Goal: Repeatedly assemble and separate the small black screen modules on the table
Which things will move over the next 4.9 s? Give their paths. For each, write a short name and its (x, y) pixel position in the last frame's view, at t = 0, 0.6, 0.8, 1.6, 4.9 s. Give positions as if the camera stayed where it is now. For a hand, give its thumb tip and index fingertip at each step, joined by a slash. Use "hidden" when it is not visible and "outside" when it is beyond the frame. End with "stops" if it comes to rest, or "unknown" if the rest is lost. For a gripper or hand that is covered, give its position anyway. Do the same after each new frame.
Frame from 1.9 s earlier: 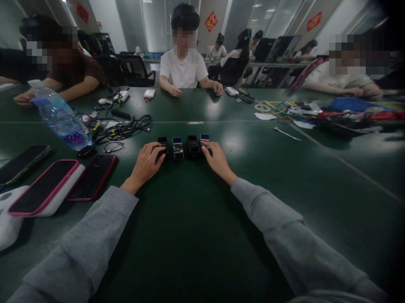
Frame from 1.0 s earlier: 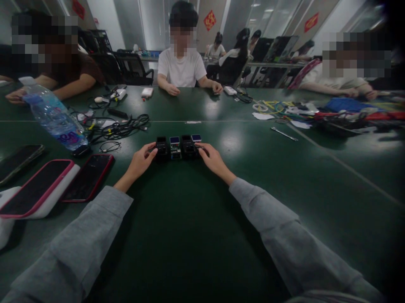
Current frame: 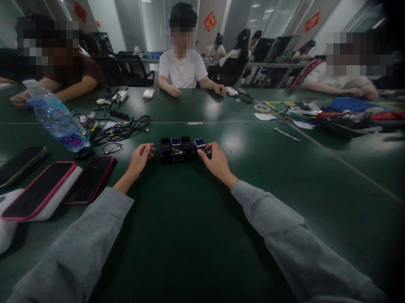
black module casing: (187, 148) (187, 148) (187, 148) (187, 148) (292, 179)
circuit board with small screen: (202, 148) (211, 159) (264, 195) (386, 218) hidden
right hand: (200, 151)/(204, 149) (211, 168)/(212, 148) (268, 205)/(270, 180) unknown

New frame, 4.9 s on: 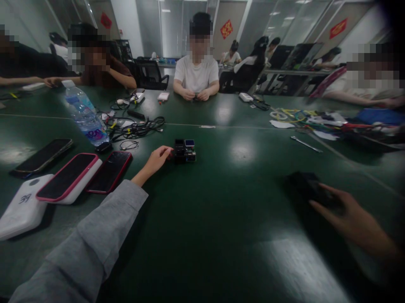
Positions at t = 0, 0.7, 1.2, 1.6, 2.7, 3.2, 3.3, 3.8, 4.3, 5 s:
circuit board with small screen: (190, 151) (190, 151) (196, 156) (197, 155) (217, 189) hidden hidden hidden hidden hidden
black module casing: (313, 189) (207, 146) (207, 146) (207, 146) (207, 146) (207, 146) (207, 146) (207, 146) (206, 146) (201, 143)
left hand: (170, 149)/(173, 150) (178, 157)/(179, 155) (182, 163)/(180, 157) (182, 163)/(180, 158) (183, 166)/(180, 161) (183, 167)/(181, 161) (183, 166)/(181, 158) (170, 149)/(167, 145) (175, 154)/(172, 153) (176, 155)/(175, 150)
right hand: (312, 202)/(317, 184) (197, 167)/(197, 148) (195, 170)/(196, 159) (197, 169)/(195, 160) (225, 203)/(220, 191) unknown

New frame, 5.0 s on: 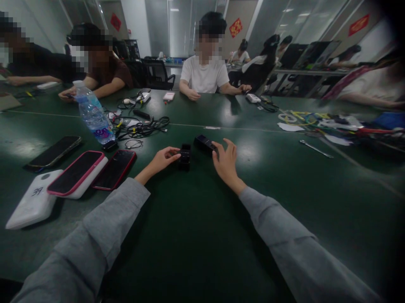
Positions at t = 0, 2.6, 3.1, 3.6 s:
black module casing: (185, 157) hidden hidden (296, 205)
left hand: (179, 156)/(179, 151) (177, 150)/(179, 158) stops

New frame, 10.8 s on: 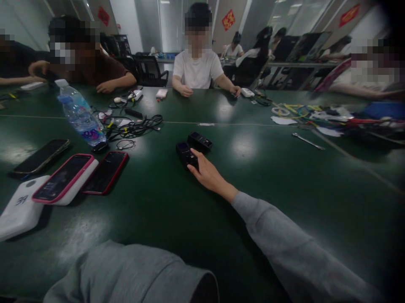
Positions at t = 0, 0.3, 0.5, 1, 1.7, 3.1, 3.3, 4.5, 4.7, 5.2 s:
black module casing: (187, 156) (187, 156) (187, 156) (186, 157) (185, 154) (182, 152) (183, 152) (171, 151) (172, 153) (170, 149)
black module casing: (200, 142) (200, 142) (200, 142) (200, 143) (203, 151) (211, 148) (214, 147) (215, 148) (217, 145) (200, 150)
right hand: (189, 167)/(191, 148) (189, 167)/(192, 149) (189, 167)/(191, 149) (208, 153)/(206, 140) (202, 160)/(203, 154) (209, 157)/(210, 143) (210, 156)/(213, 142) (211, 157)/(215, 143) (213, 155)/(218, 140) (196, 159)/(199, 146)

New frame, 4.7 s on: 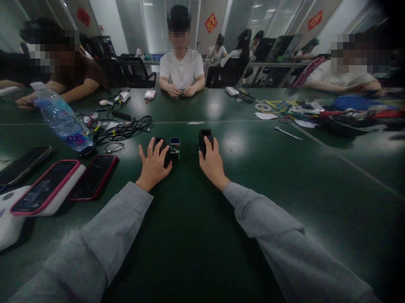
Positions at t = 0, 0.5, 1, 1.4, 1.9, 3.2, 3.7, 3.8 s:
black module casing: (206, 141) (190, 148) stops
left hand: (172, 161)/(171, 147) (174, 160)/(176, 151) (162, 148)/(161, 150) (156, 148)/(150, 155) stops
right hand: (202, 151)/(206, 137) (187, 156)/(189, 143) (195, 152)/(194, 143) (205, 151)/(203, 147) (206, 152)/(204, 148) (196, 160)/(190, 151) (201, 156)/(193, 151) (201, 155)/(194, 151)

